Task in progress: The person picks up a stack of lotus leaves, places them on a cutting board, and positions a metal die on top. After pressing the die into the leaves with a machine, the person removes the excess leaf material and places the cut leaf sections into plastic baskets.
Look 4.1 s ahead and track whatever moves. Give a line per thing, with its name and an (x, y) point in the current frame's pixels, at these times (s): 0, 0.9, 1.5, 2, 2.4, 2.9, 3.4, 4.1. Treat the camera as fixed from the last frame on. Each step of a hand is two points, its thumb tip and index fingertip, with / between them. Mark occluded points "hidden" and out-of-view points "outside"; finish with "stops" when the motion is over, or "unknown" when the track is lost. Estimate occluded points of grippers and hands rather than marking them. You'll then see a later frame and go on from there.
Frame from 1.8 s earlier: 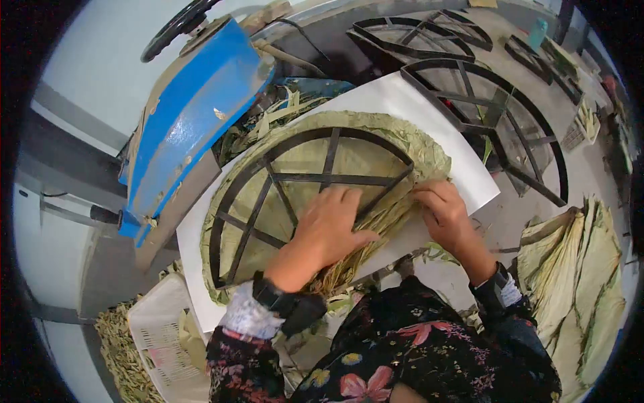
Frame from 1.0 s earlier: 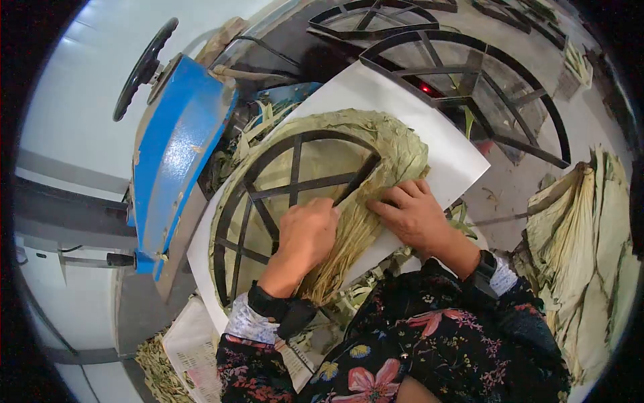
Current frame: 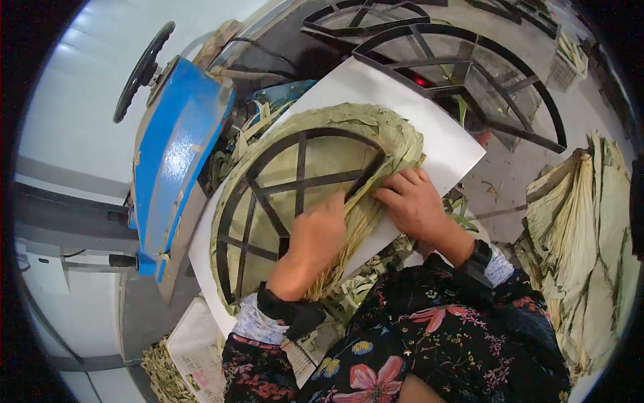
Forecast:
black fan-shaped metal cutting die: (287, 196) (285, 200) (285, 199) (281, 207) (281, 207) (267, 219) (250, 234) (233, 263)
stack of dried lotus leaves: (312, 196) (312, 201) (311, 201) (251, 254) (238, 275) (242, 277) (248, 267) (240, 283)
left hand: (339, 216)/(335, 191) (353, 225)/(339, 194) (345, 218)/(336, 198) (283, 296)/(272, 273) (251, 319)/(242, 312) (248, 317)/(235, 311) (236, 310)/(230, 308) (248, 335)/(242, 332)
right hand: (393, 205)/(381, 194) (396, 215)/(388, 207) (394, 218)/(383, 209) (371, 247)/(360, 236) (303, 311)/(286, 292) (277, 281)/(266, 276) (271, 277)/(266, 273) (292, 310)/(283, 298)

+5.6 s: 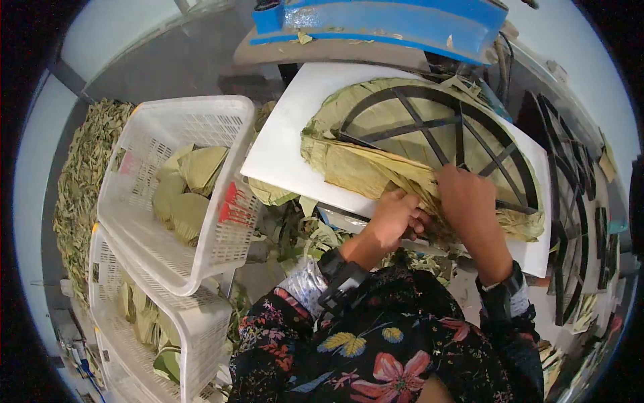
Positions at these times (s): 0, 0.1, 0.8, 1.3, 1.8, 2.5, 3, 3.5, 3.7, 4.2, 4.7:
stack of dried lotus leaves: (423, 159) (423, 156) (428, 156) (432, 162) (428, 162) (425, 149) (431, 156) (434, 165) stops
left hand: (418, 195)/(422, 203) (417, 196)/(421, 203) (387, 215)/(399, 189) (388, 217)/(390, 206) (416, 201)/(420, 202) (420, 196)/(424, 197) (391, 220)/(390, 215) (394, 226)/(398, 216) (404, 254)/(414, 239) (429, 236)/(428, 240) (432, 228)/(431, 240)
right hand: (447, 179)/(450, 181) (442, 171)/(445, 174) (443, 195)/(443, 186) (436, 222)/(443, 208) (445, 193)/(456, 192) (432, 186)/(438, 181) (448, 207)/(448, 200) (463, 256)/(466, 204) (463, 240)/(462, 205) (465, 225)/(471, 201) (448, 233)/(457, 199)

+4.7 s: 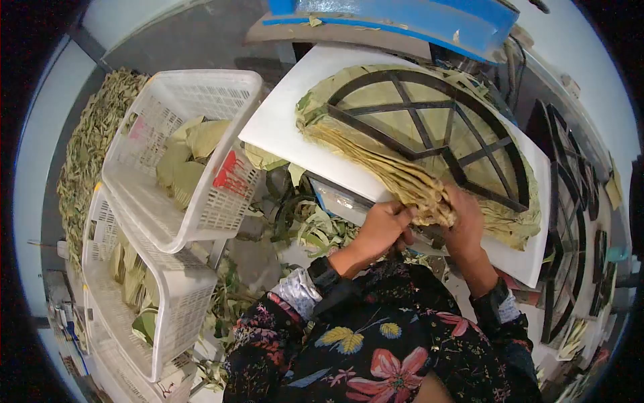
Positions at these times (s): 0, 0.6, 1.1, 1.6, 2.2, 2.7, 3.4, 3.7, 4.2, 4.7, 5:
stack of dried lotus leaves: (419, 146) (419, 145) (419, 143) (433, 143) (444, 147) (473, 181) (542, 212) stops
blue swing arm of the cutting press: (387, 20) (387, 20) (387, 20) (387, 20) (407, 18) (402, 32) (438, 67) (448, 62) (444, 66) (456, 70) (486, 88)
left hand: (415, 208)/(414, 221) (406, 213)/(412, 222) (375, 170)/(377, 181) outside outside outside outside outside outside outside outside
right hand: (433, 217)/(444, 182) (430, 223)/(446, 179) (433, 220)/(441, 185) (442, 215)/(439, 185) (438, 223)/(433, 190) (440, 220)/(435, 192) (571, 117)/(540, 90) (532, 81)/(502, 77) (489, 85)/(463, 86) (511, 94)/(483, 96) (599, 142)/(562, 118)

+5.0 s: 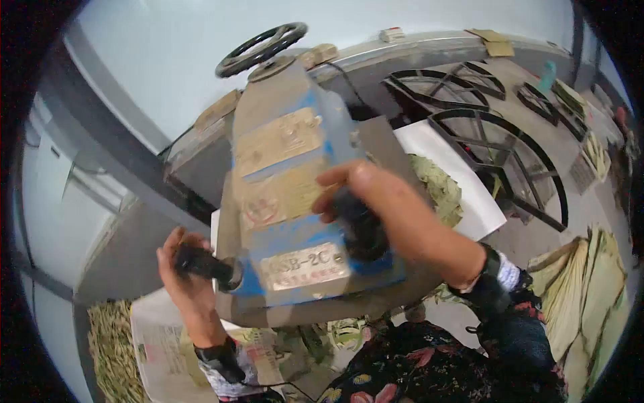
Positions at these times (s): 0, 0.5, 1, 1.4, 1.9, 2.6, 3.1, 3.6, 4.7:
black fan-shaped metal cutting die: (404, 195) (404, 195) (404, 195) (404, 195) (404, 195) (404, 195) (404, 195) (319, 218) (327, 232)
stack of dried lotus leaves: (439, 189) (439, 189) (439, 189) (439, 189) (439, 189) (332, 244) (311, 237) outside hidden
blue swing arm of the cutting press: (297, 191) (338, 170) (351, 168) (355, 162) (307, 189) (232, 146) stops
left hand: (165, 247)/(179, 230) (241, 233)/(250, 207) (299, 230)/(293, 211) (304, 229)/(299, 214) (158, 252)/(159, 240) (310, 297)/(304, 267) (308, 311)/(276, 288) (323, 398)/(317, 394) (305, 265)/(323, 245)
right hand: (351, 175)/(324, 188) (435, 117)/(427, 130) (450, 119)/(448, 129) (451, 125)/(448, 134) (340, 266)/(333, 208) (414, 173)/(431, 159) (389, 175)/(388, 160) (360, 248)/(349, 233) (358, 226)/(365, 216)

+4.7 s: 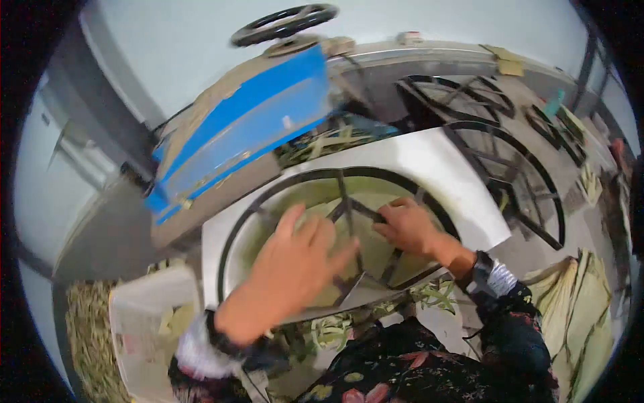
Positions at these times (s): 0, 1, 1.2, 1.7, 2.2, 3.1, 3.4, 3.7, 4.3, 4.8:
black fan-shaped metal cutting die: (340, 232) (553, 164) hidden hidden hidden hidden hidden hidden hidden hidden
stack of fan-shaped leaf sections: (337, 252) (371, 232) (360, 231) (297, 263) (298, 267) outside outside outside outside outside
left hand: (332, 269)/(355, 249) (407, 262)/(409, 245) (383, 260)/(382, 238) (285, 303)/(279, 298) (305, 342)/(308, 323) outside outside unknown
right hand: (377, 228)/(384, 218) (565, 184)/(565, 184) (564, 174)/(564, 171) (455, 136)/(448, 126) (290, 223)/(281, 212) outside outside outside outside outside

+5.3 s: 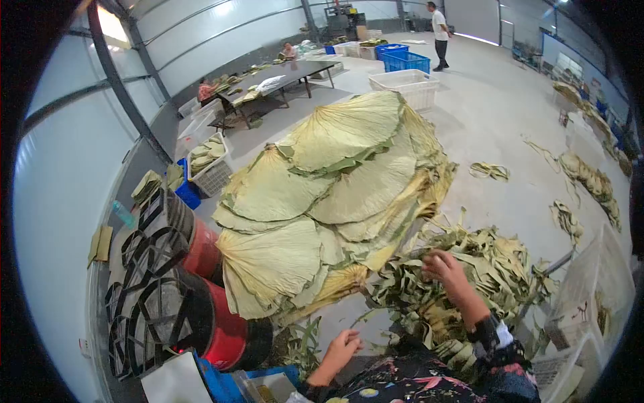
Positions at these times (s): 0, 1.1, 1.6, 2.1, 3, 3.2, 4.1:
stack of whole lotus leaves with green rim: (342, 131) (336, 124) (297, 108) (323, 258) (112, 390) outside outside
left hand: (358, 340)/(358, 334) (333, 298)/(326, 303) (259, 306)/(267, 301) (245, 345)/(255, 327) outside outside unknown
right hand: (438, 258)/(431, 253) (351, 110)/(350, 114) (304, 38)/(298, 44) (306, 198)/(306, 200) outside (195, 398)/outside (190, 399)/outside

